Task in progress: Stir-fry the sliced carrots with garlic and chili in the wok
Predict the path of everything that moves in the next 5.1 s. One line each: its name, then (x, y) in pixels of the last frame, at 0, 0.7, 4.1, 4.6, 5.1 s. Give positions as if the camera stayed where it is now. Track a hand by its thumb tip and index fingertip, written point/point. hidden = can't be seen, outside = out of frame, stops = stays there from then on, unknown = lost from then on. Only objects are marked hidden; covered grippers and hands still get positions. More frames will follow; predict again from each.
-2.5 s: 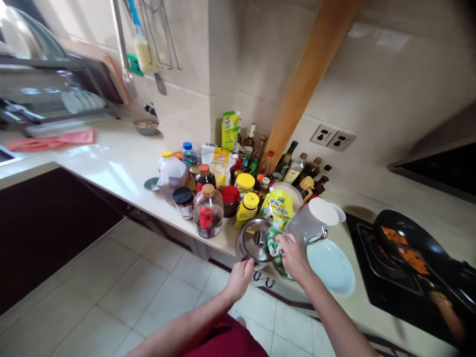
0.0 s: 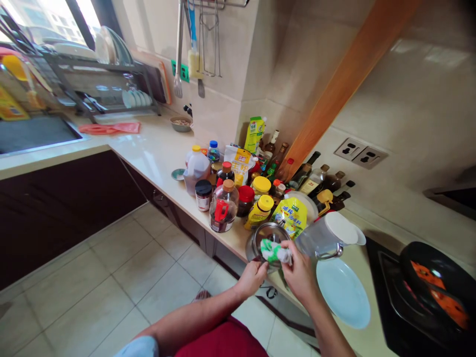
green and white striped dishcloth: (274, 252) (290, 232) (145, 141) stops
left hand: (269, 263)/(264, 278) (273, 272)/(262, 279) outside outside outside
right hand: (282, 258)/(274, 248) (296, 242)/(289, 235) unknown

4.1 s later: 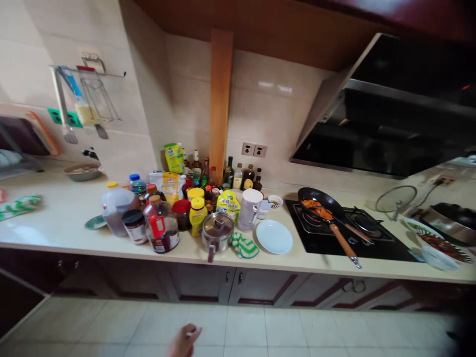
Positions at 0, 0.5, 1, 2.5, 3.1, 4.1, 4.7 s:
metal spatula with wooden handle: (344, 224) (344, 224) (344, 224) (346, 198) (354, 204) (348, 203) (345, 197)
left hand: (227, 323)/(213, 339) (342, 271)/(335, 277) (345, 238)/(339, 247) (350, 235)/(341, 241) stops

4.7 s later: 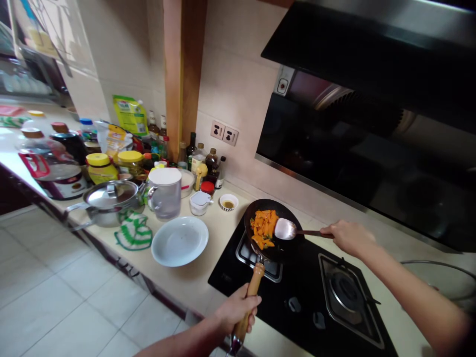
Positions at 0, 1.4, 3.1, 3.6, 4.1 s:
metal spatula with wooden handle: (302, 232) (291, 236) (299, 230) (293, 228) (288, 234)
right hand: (338, 236)/(325, 241) (310, 238)/(309, 242) (328, 237)/(314, 237) (324, 232)/(311, 233) (314, 234)/(305, 235)

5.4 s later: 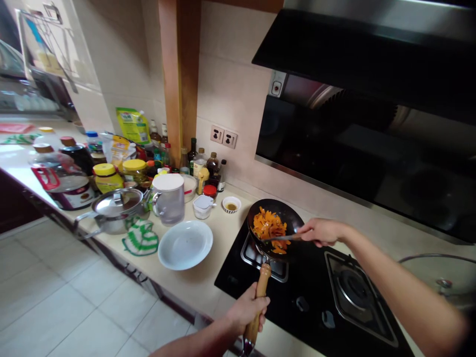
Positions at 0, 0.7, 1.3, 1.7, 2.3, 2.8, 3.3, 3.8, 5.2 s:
metal spatula with wooden handle: (283, 238) (305, 239) (292, 220) (304, 251) (293, 244) (284, 237) (280, 235) (312, 249) (290, 241)
right hand: (305, 237)/(298, 239) (323, 240)/(319, 244) (323, 226)/(308, 227) (333, 238)/(322, 241) unknown

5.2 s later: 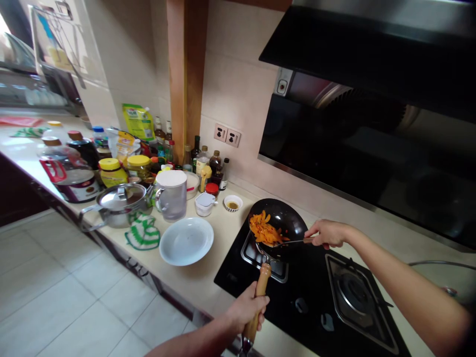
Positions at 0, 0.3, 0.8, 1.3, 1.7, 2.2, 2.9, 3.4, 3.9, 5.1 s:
metal spatula with wooden handle: (292, 242) (291, 223) (301, 250) (287, 230) (308, 250) (313, 225) (305, 251) (295, 248) (296, 251) hidden
right hand: (318, 245)/(308, 243) (314, 232)/(306, 229) (332, 243)/(317, 243) (308, 232)/(302, 233) (332, 242)/(326, 242) (340, 227)/(327, 230) (331, 243)/(322, 243) (323, 243)/(318, 245) (308, 263)/(306, 270) unknown

